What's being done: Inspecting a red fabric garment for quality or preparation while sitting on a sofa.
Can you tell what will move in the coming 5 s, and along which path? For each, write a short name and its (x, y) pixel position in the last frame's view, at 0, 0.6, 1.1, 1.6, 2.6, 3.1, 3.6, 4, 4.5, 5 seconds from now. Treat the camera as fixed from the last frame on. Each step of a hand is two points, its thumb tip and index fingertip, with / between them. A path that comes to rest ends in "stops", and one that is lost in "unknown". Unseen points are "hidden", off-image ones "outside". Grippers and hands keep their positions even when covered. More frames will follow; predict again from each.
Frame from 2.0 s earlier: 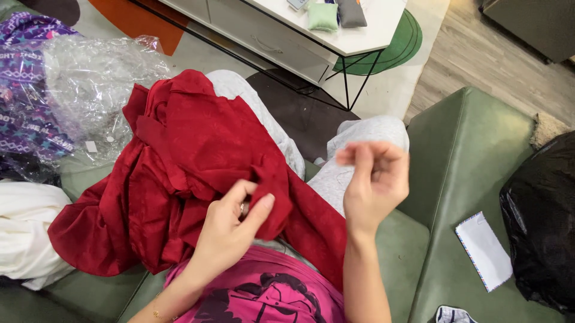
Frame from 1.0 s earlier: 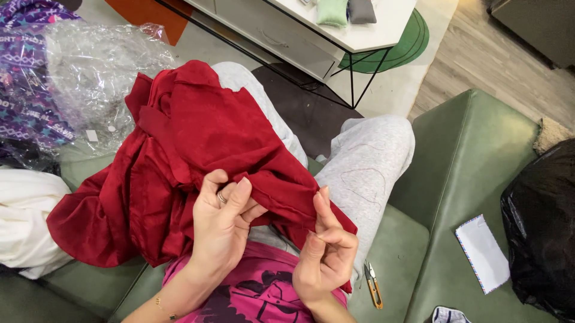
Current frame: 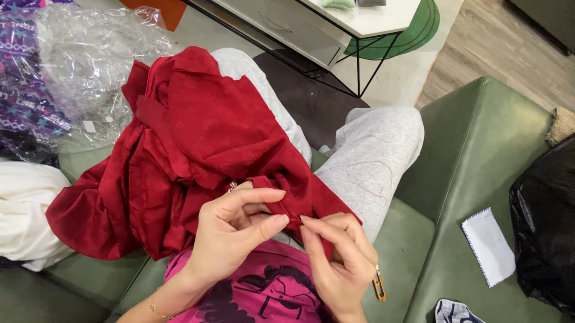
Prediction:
sewing needle with red thread: (299, 221) (295, 232) (296, 234) (293, 234) (295, 247) (297, 244) (292, 241) stops
left hand: (284, 224)/(281, 193) (284, 230)/(286, 200) (285, 234)/(284, 199) (286, 228)/(281, 214) (288, 247)/(285, 224) (289, 247)/(284, 214) (285, 237)/(280, 209) (285, 239)/(282, 216) stops
right hand: (304, 226)/(306, 219) (303, 236)/(303, 230) (302, 238)/(303, 230) (298, 243)/(301, 232) (297, 245)/(301, 244) (295, 249)/(304, 243) (298, 244)/(301, 240) stops

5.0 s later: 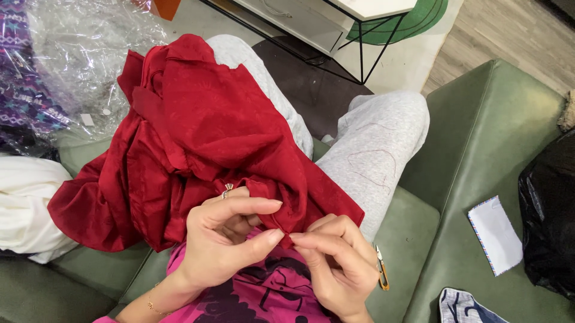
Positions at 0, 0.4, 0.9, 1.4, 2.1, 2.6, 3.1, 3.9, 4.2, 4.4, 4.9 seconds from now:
sewing needle with red thread: (287, 236) (288, 240) (285, 240) (286, 245) (288, 235) (283, 234) (284, 237) (286, 243) (288, 246) (292, 244) (286, 223)
left hand: (280, 233)/(275, 207) (281, 237)/(278, 211) (278, 237)/(276, 207) (281, 243)/(280, 215) (284, 239)/(275, 199) (273, 222)/(266, 208) (277, 229)/(271, 203) (279, 236)/(274, 206) (281, 242)/(278, 205) (282, 237)/(278, 197) (275, 218)/(272, 194)
right hand: (298, 240)/(296, 235) (294, 243)/(295, 239) (303, 246)/(291, 240) (295, 250)/(292, 246) (297, 242)/(295, 235) (295, 239)/(291, 234) (297, 240)/(291, 236) (293, 244)/(294, 243) (295, 238)/(293, 246) (296, 235)/(299, 239) (299, 229)/(295, 225)

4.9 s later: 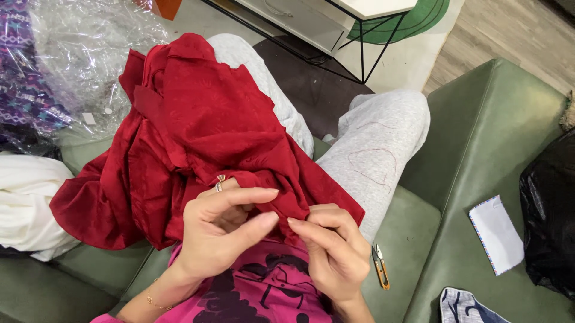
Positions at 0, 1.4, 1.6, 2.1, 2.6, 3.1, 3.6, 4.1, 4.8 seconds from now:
red fabric garment: (192, 143) (192, 149) (192, 155) (210, 151) (237, 143) (206, 159) (192, 155) (187, 151) (184, 145)
sewing needle with red thread: (286, 221) (309, 206) (304, 212) (410, 188) (412, 176) (377, 173) (385, 133) (304, 245) (311, 236)
left hand: (274, 216)/(272, 192) (291, 213)/(302, 193) (294, 220)/(307, 204) (290, 226)/(289, 195) (310, 224)/(298, 229) (309, 218)/(301, 216) (294, 215)/(279, 225) (293, 195)/(299, 191) (277, 188)/(280, 167)
right hand: (299, 227)/(294, 222) (310, 212)/(316, 203) (303, 216)/(308, 214) (409, 190)/(409, 196) (411, 177)/(408, 188) (381, 174)/(377, 174) (392, 136)/(388, 140) (314, 246)/(310, 248) (316, 239)/(316, 243)

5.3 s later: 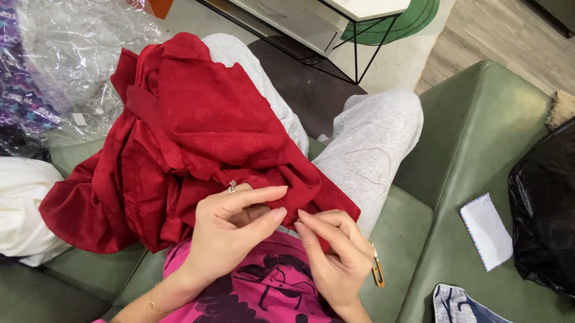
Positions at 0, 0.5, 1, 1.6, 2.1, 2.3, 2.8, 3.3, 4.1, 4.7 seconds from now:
sewing needle with red thread: (296, 218) (294, 222) (294, 227) (296, 234) (297, 230) (294, 227) (292, 230) (293, 234) (295, 240) (291, 229)
left hand: (284, 213)/(285, 189) (284, 222)/(285, 190) (288, 229)/(287, 198) (290, 237)/(289, 203) (291, 234)/(284, 196) (283, 216)/(283, 201) (283, 226)/(281, 200) (286, 232)/(283, 205) (288, 236)/(286, 202) (282, 223)/(280, 197)
right hand: (298, 222)/(302, 214) (304, 229)/(300, 219) (302, 232)/(302, 227) (302, 232)/(302, 232) (301, 235)/(303, 229) (299, 234)/(302, 227) (304, 230)/(301, 230) (301, 235)/(300, 234) (294, 242)/(301, 240) (293, 233)/(299, 227)

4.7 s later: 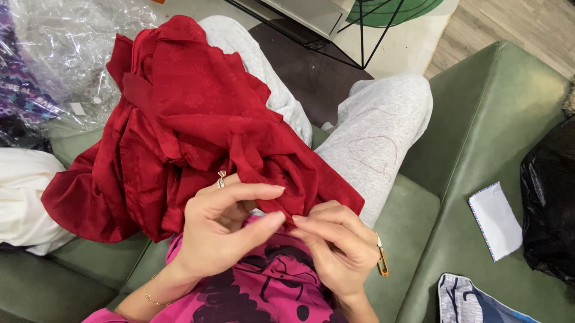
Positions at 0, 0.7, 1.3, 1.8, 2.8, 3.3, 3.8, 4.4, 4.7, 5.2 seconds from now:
sewing needle with red thread: (290, 222) (288, 225) (290, 229) (293, 226) (353, 163) (339, 153) (323, 142) (294, 201) (290, 203) (290, 191)
left hand: (281, 216)/(278, 189) (280, 219)/(278, 187) (282, 228)/(281, 194) (287, 222)/(293, 195) (296, 214)/(286, 170) (299, 206)/(283, 188) (293, 193)/(277, 208) (273, 168)/(277, 177) (256, 163)/(229, 178) (277, 190)/(276, 157)
right hand: (292, 226)/(297, 220) (296, 225)/(294, 223) (294, 229)/(297, 229) (295, 230)/(300, 221) (357, 159)/(355, 169) (339, 157)/(343, 149) (333, 143)/(330, 143) (311, 203)/(309, 204) (302, 206)/(301, 204) (298, 192)/(292, 187)

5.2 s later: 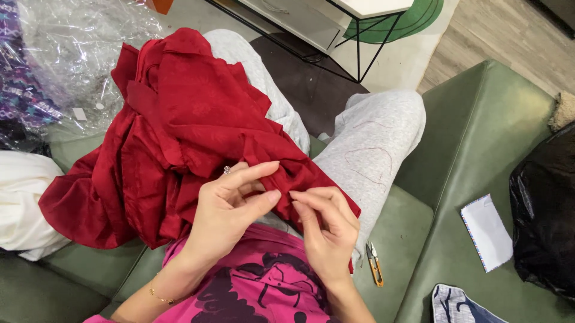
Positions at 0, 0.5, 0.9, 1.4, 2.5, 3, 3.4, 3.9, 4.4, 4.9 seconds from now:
sewing needle with red thread: (290, 197) (287, 204) (286, 208) (287, 213) (292, 215) (294, 214) (288, 214) (287, 216) stops
left hand: (277, 197)/(277, 165) (279, 203)/(281, 174) (280, 207)/(280, 183) (283, 212)/(282, 184) (287, 218)/(285, 186) (286, 218)/(281, 182) (277, 202)/(273, 180) (279, 214)/(273, 180) (282, 218)/(276, 183) (281, 219)/(275, 190)
right hand: (298, 199)/(293, 194) (295, 210)/(291, 202) (289, 214)/(292, 205) (288, 216)/(293, 211) (294, 215)/(298, 214) (297, 218)/(300, 211) (293, 220)/(295, 212) (296, 218)/(295, 217) (297, 220)/(297, 219) (289, 225)/(294, 220)

